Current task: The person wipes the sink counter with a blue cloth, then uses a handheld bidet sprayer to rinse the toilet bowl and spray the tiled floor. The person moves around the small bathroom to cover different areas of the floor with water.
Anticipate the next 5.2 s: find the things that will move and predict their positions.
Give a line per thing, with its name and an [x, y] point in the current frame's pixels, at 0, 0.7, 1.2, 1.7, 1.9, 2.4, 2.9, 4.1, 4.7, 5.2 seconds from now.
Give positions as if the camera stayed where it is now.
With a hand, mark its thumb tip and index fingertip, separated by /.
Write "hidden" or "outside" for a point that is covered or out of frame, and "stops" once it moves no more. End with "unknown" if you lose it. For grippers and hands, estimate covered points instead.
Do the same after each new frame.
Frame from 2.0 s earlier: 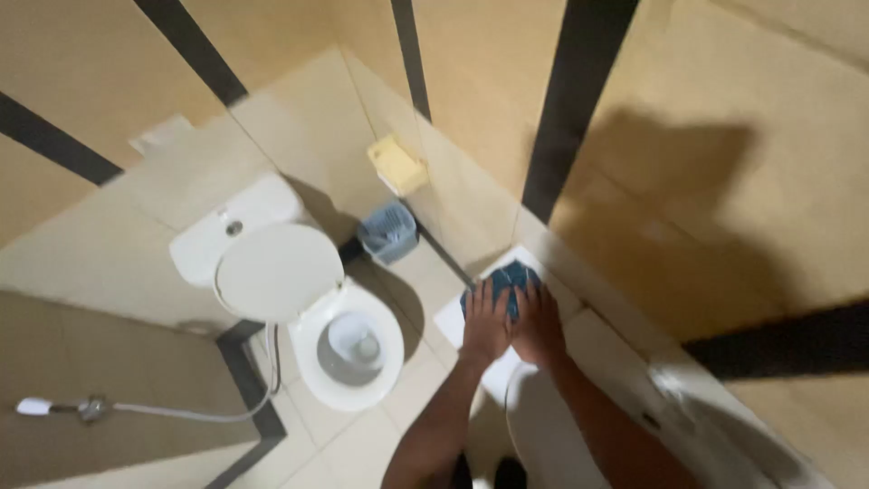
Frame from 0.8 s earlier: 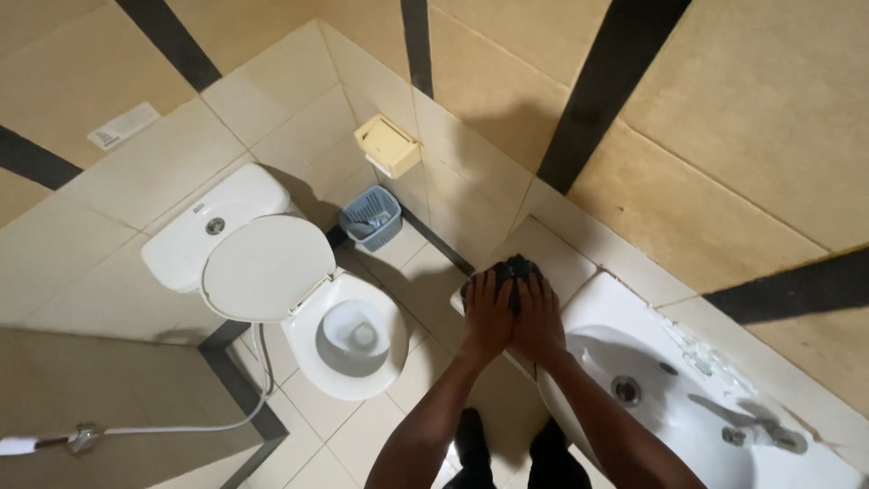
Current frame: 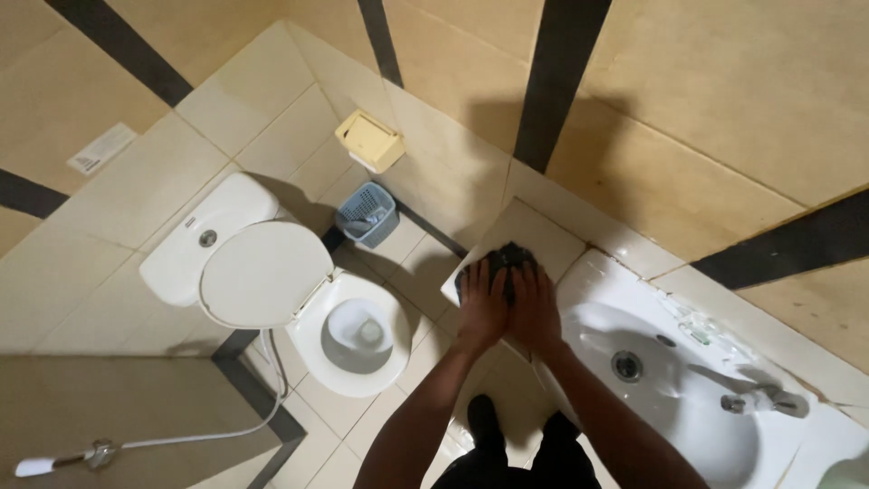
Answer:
blue cloth: [500, 269] [513, 259] [523, 257] [539, 258] [538, 258] [537, 251] [528, 257] [527, 256] [533, 239] [533, 243]
left hand: [509, 296]/[501, 267] [525, 290]/[514, 259] [537, 292]/[522, 259] [555, 290]/[540, 259] [555, 292]/[539, 261] [551, 283]/[536, 252] [542, 289]/[528, 258] [542, 289]/[528, 258] [545, 273]/[533, 242] [547, 276]/[534, 244]
right hand: [507, 298]/[516, 267] [521, 288]/[529, 258] [531, 288]/[540, 256] [552, 289]/[559, 254] [551, 292]/[557, 256] [545, 284]/[553, 247] [535, 289]/[548, 254] [538, 289]/[546, 255] [543, 272]/[552, 239] [543, 274]/[551, 241]

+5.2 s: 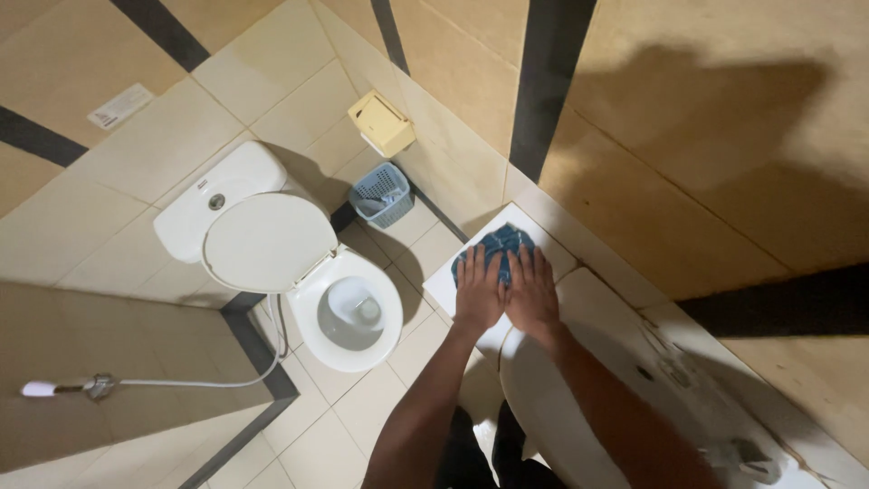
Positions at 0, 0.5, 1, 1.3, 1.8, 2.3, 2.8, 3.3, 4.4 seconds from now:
blue cloth: [496, 250] [487, 259] [473, 262] [467, 263] [476, 254] [474, 270] [489, 250] stops
left hand: [505, 284]/[496, 251] [494, 294]/[488, 263] [474, 299]/[475, 264] [475, 292]/[469, 263] [479, 281]/[476, 254] [480, 304]/[475, 271] [489, 279]/[489, 250] [492, 286]/[491, 254] [495, 286]/[493, 256]
right hand: [501, 281]/[514, 250] [490, 293]/[505, 261] [475, 294]/[481, 263] [467, 298]/[485, 265] [479, 282]/[491, 254] [479, 303]/[491, 273] [490, 283]/[506, 253] [488, 286]/[503, 257] [499, 287]/[510, 256]

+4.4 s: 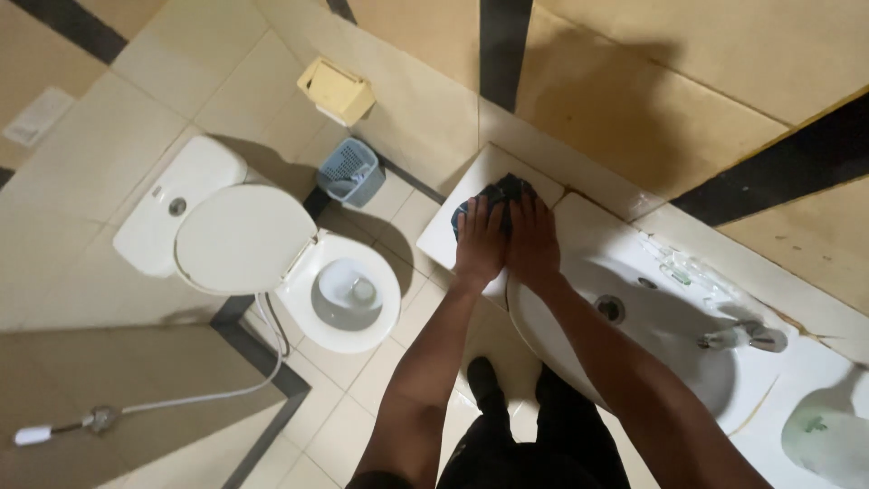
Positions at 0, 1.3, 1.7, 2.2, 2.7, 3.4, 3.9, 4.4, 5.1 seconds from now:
blue cloth: [497, 201] [521, 252] [531, 238] [552, 233] [564, 226] [584, 221] [587, 240] [578, 236] [538, 230]
left hand: [504, 233]/[497, 203] [534, 284]/[515, 251] [549, 269]/[530, 238] [569, 266]/[554, 234] [576, 263]/[567, 229] [594, 253]/[588, 218] [595, 274]/[590, 241] [586, 272]/[582, 235] [551, 254]/[538, 226]
right hand: [509, 233]/[515, 200] [534, 284]/[536, 247] [547, 271]/[549, 232] [578, 269]/[572, 227] [602, 261]/[587, 220] [613, 252]/[607, 214] [611, 272]/[608, 236] [606, 267]/[600, 229] [554, 255]/[550, 218]

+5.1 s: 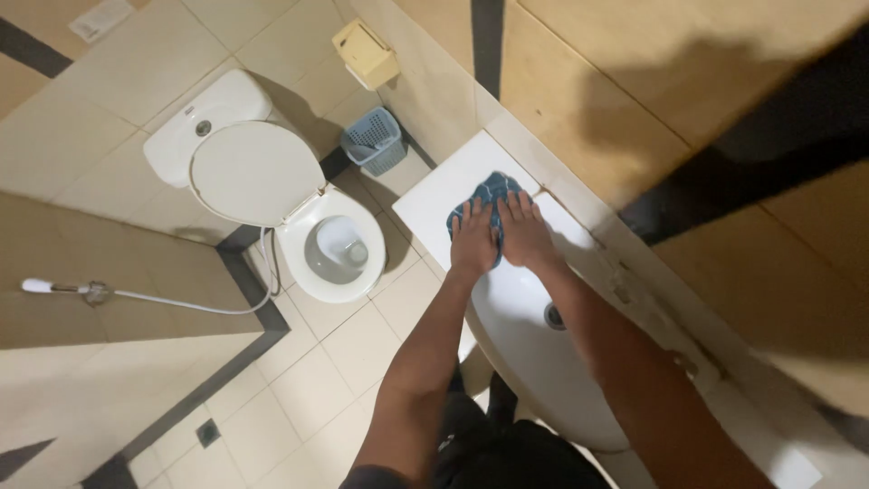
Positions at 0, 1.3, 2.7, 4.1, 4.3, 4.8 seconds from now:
blue cloth: [489, 206] [444, 169] [452, 141] [440, 161] [441, 151] [440, 165]
left hand: [494, 229]/[489, 203] [448, 202]/[449, 174] [451, 174]/[449, 145] [442, 191]/[441, 164] [442, 182]/[441, 155] [438, 194]/[439, 167]
right hand: [499, 232]/[503, 199] [448, 200]/[462, 170] [450, 174]/[463, 146] [440, 191]/[455, 164] [446, 180]/[455, 153] [441, 197]/[454, 169]

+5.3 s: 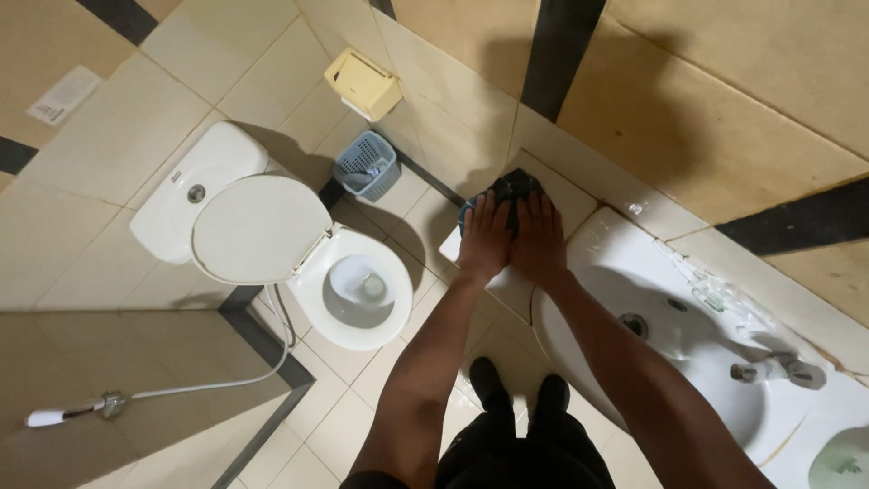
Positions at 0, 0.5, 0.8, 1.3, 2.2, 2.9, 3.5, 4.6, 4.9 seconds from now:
blue cloth: [505, 196] [496, 225] [497, 203] [494, 237] [502, 228] [515, 183] [513, 225] [507, 233] [507, 233]
left hand: [514, 236]/[504, 201] [504, 260]/[498, 229] [504, 241]/[497, 208] [501, 270]/[494, 240] [508, 264]/[499, 232] [519, 219]/[514, 189] [500, 282]/[478, 251] [292, 445]/[256, 432] [227, 463]/[193, 453]
right hand: [512, 229]/[522, 196] [504, 259]/[514, 226] [503, 240]/[513, 207] [500, 275]/[510, 241] [504, 264]/[517, 230] [520, 223]/[531, 186] [503, 284]/[499, 245] [291, 448]/[262, 418] [226, 467]/[199, 436]

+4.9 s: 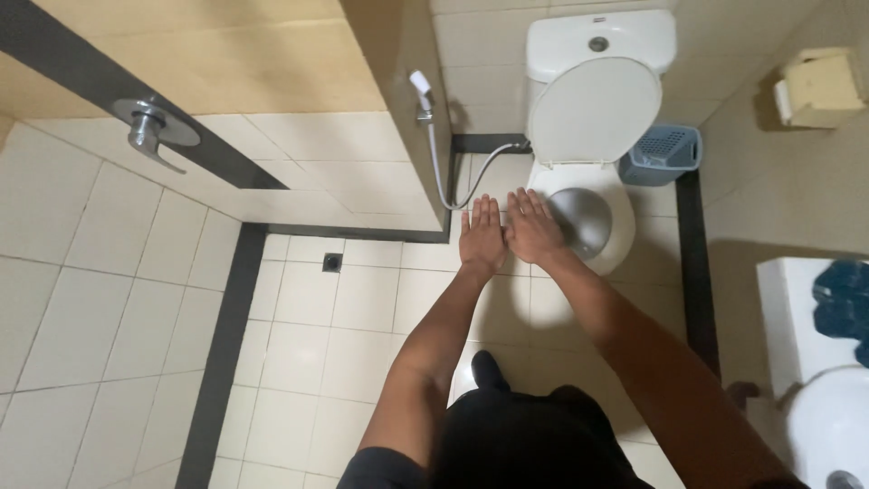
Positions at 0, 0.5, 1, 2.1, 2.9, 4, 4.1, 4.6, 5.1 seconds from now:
white handheld bidet sprayer: [421, 84] [421, 84] [421, 84] [470, 155] [509, 120] [575, 130] [580, 140] [614, 205] [631, 261]
left hand: [504, 227]/[491, 199] [479, 187]/[462, 156] [483, 157]/[464, 127] [489, 164]/[482, 132] [524, 92]/[511, 66] [570, 125]/[578, 98] [572, 131]/[590, 101] [600, 196]/[634, 177] [604, 254]/[650, 241]
right hand: [508, 227]/[512, 193] [482, 187]/[485, 151] [487, 157]/[485, 127] [483, 166]/[481, 136] [502, 115]/[507, 90] [565, 106]/[569, 101] [565, 120]/[580, 117] [588, 194]/[617, 191] [603, 247]/[631, 247]

